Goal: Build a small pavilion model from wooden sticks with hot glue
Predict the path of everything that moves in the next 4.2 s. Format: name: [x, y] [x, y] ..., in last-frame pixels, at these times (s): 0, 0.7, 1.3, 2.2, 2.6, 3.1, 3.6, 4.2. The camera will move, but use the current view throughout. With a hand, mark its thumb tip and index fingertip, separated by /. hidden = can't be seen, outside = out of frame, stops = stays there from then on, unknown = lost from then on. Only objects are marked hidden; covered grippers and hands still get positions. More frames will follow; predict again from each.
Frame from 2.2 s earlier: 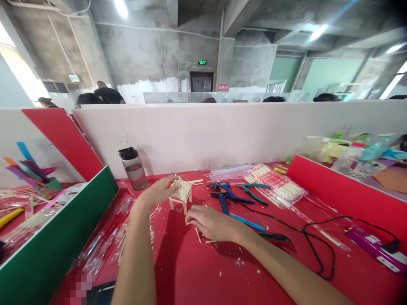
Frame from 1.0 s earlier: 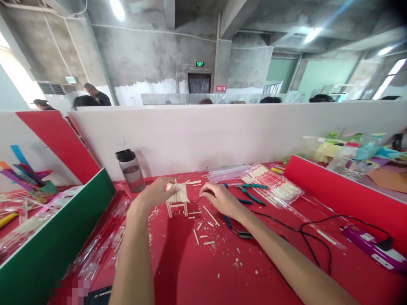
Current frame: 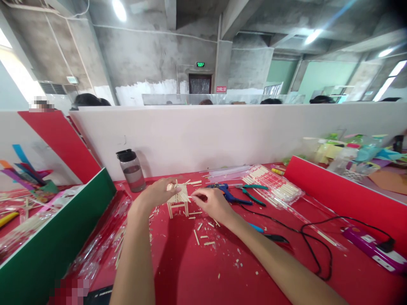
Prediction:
wooden stick pavilion model: [178, 197] [178, 197] [180, 195] [182, 194] [182, 194] [186, 192] [183, 192] [186, 189]
short wooden stick: [190, 197] [189, 199] [185, 200] [182, 204] [187, 200] hidden hidden hidden
left hand: [180, 188]/[177, 184] [179, 188]/[177, 184] [179, 186]/[183, 184] [182, 185]/[185, 185] [181, 185]/[187, 181] [182, 185]/[188, 179] [168, 186]/[172, 180] [176, 202]/[176, 190]
right hand: [194, 198]/[190, 199] [191, 200]/[188, 201] [188, 208]/[183, 203] [185, 208]/[182, 208] [192, 201]/[191, 200] [205, 199]/[202, 182] [198, 202]/[196, 190] [192, 203]/[192, 202]

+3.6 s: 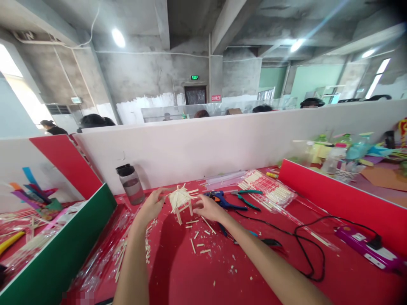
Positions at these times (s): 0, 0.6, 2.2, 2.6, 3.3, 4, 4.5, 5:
left hand: [165, 197]/[169, 191] [173, 212]/[173, 201] [172, 206]/[173, 207] stops
right hand: [195, 211]/[193, 200] [189, 212]/[190, 211] stops

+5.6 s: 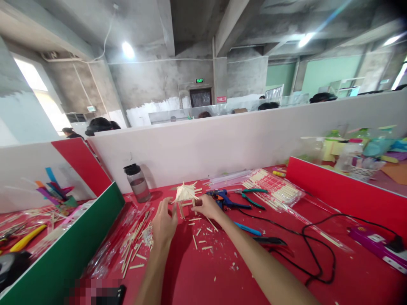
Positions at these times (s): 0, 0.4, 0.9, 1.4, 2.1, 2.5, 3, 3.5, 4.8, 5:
wooden stick pavilion model: [185, 197] [185, 196] [185, 196] [185, 199] [179, 199] [178, 198] [172, 198] [174, 199] stops
short wooden stick: [198, 232] [198, 232] [198, 232] [198, 232] [198, 232] [198, 232] [199, 232] [199, 234] [195, 221] [193, 221]
left hand: [175, 207]/[174, 201] [175, 205]/[174, 203] [174, 207]/[174, 203] [170, 209]/[169, 202] [175, 211]/[177, 212] [175, 211]/[176, 211] [179, 212]/[177, 215] [181, 211]/[181, 215] [170, 217]/[168, 220] [173, 217]/[175, 217]
right hand: [193, 209]/[194, 209] [193, 209]/[194, 210] [193, 209]/[194, 209] [195, 206]/[191, 204] [196, 204]/[191, 200] [197, 212]/[193, 213] [200, 234]/[200, 232] [205, 243]/[204, 241] [197, 215]/[194, 218] [190, 216]/[188, 218]

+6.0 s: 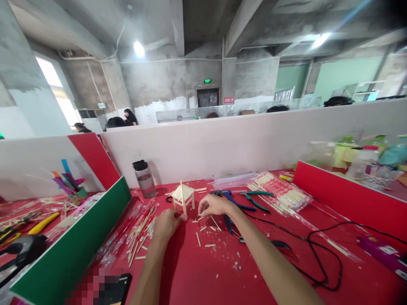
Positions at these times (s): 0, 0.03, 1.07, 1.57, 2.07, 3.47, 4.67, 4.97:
short wooden stick: [201, 218] [201, 218] [184, 214] [161, 203] [167, 200] stops
blue hot glue gun: [225, 195] [225, 195] [225, 195] [223, 195] [221, 179] [212, 182] stops
left hand: [182, 217]/[181, 219] [181, 217]/[179, 220] [186, 215]/[182, 224] [162, 202]/[164, 208] [169, 199]/[172, 202] stops
right hand: [203, 217]/[199, 216] [203, 217]/[200, 216] [205, 207]/[202, 207] [225, 197]/[230, 201] [221, 185]/[223, 187] [208, 184]/[215, 193] stops

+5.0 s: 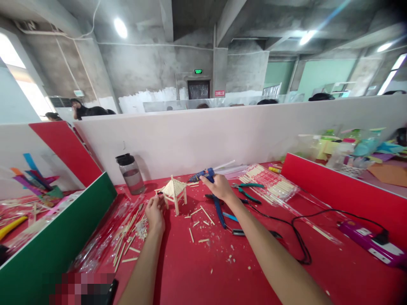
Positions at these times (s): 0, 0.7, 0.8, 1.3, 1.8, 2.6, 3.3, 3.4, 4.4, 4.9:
blue hot glue gun: [205, 175] [207, 175] [207, 175] [207, 175] [206, 175] [205, 174] [209, 172] [210, 172] [214, 182] [219, 180]
right hand: [201, 177]/[208, 186] [203, 176]/[210, 187] [204, 177]/[210, 187] [203, 176]/[211, 188] [202, 176]/[211, 188] [202, 176]/[208, 188] [208, 173]/[210, 184] [208, 179]/[212, 184] [217, 194]/[216, 190] [221, 188]/[219, 186]

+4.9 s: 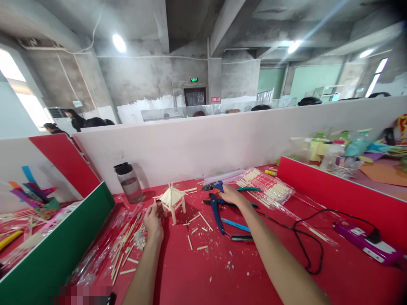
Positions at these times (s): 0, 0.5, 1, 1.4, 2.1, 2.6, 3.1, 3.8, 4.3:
short wooden stick: [155, 202] [155, 202] [152, 203] [135, 200] [179, 205] [188, 190] stops
left hand: [159, 202]/[158, 206] [158, 202]/[158, 208] [155, 203]/[157, 207] [139, 202]/[145, 204] [177, 210]/[180, 210] [159, 205]/[152, 198] unknown
right hand: [219, 194]/[217, 191] [218, 198]/[219, 197] [220, 199]/[221, 196] [203, 186]/[201, 183] [180, 205]/[176, 207] [191, 189]/[188, 189] [191, 190]/[189, 191] stops

